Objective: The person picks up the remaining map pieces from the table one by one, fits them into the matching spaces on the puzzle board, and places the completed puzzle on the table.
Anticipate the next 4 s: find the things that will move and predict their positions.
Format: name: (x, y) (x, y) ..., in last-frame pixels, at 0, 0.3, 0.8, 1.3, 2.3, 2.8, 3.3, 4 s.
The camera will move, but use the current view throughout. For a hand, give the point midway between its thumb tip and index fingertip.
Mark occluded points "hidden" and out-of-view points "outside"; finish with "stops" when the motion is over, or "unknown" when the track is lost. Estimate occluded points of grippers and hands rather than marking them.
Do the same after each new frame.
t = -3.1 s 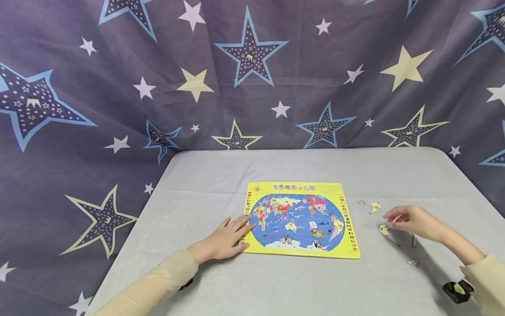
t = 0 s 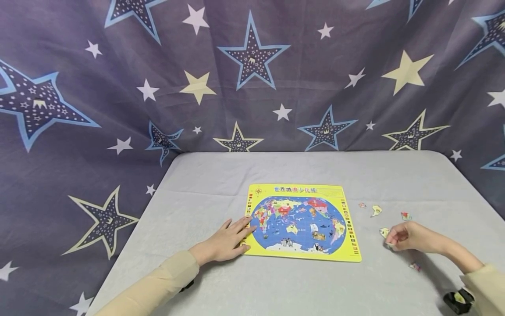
small green puzzle piece: (390, 245) (380, 239) (362, 229) (350, 222) (335, 217) (329, 215) (325, 214) (322, 213)
right hand: (383, 246) (373, 239) (354, 228) (344, 222) (329, 215) (323, 213) (320, 212) (316, 211)

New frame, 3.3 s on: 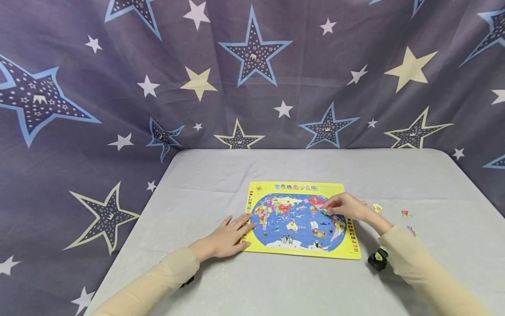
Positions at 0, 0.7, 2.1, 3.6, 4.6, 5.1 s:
right hand: (320, 209) (317, 209) (316, 210) (318, 209) (335, 205) (348, 204)

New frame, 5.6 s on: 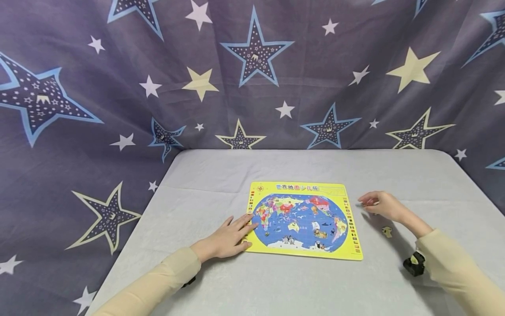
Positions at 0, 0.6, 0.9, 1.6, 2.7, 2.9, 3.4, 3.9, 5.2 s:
small pink puzzle piece: (364, 204) (364, 204) (364, 204) (364, 204) (366, 204) (365, 204) (362, 206) (355, 207) (342, 214)
right hand: (355, 204) (356, 204) (356, 204) (356, 205) (358, 205) (358, 204) (354, 205) (348, 206) (335, 213)

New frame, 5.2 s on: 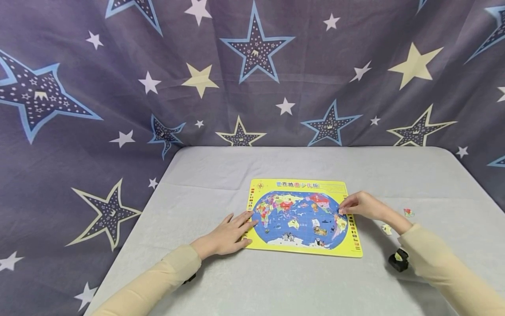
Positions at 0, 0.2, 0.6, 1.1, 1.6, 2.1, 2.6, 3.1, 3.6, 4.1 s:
right hand: (335, 210) (334, 211) (332, 213) (331, 214) (331, 216) stops

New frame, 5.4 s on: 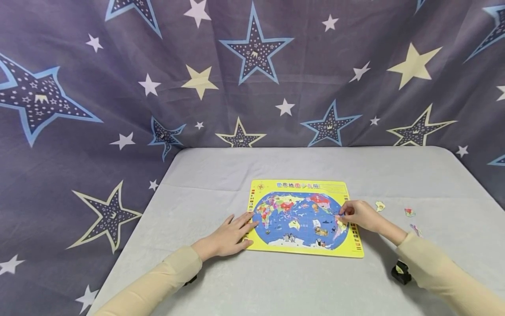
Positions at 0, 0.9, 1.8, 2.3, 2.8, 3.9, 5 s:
right hand: (334, 216) (342, 213) (363, 207) (367, 206) (368, 205) (367, 207) (369, 203)

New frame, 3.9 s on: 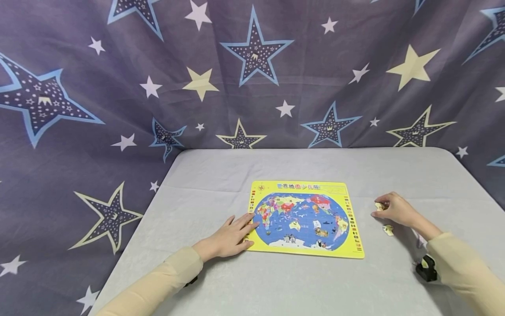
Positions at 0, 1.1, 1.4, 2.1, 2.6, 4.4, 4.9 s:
yellow puzzle piece with a tail: (380, 206) (378, 205) (378, 205) (369, 203) (361, 206) (343, 221) (342, 223)
right hand: (367, 208) (370, 204) (370, 202) (361, 200) (354, 203) (337, 218) (336, 220)

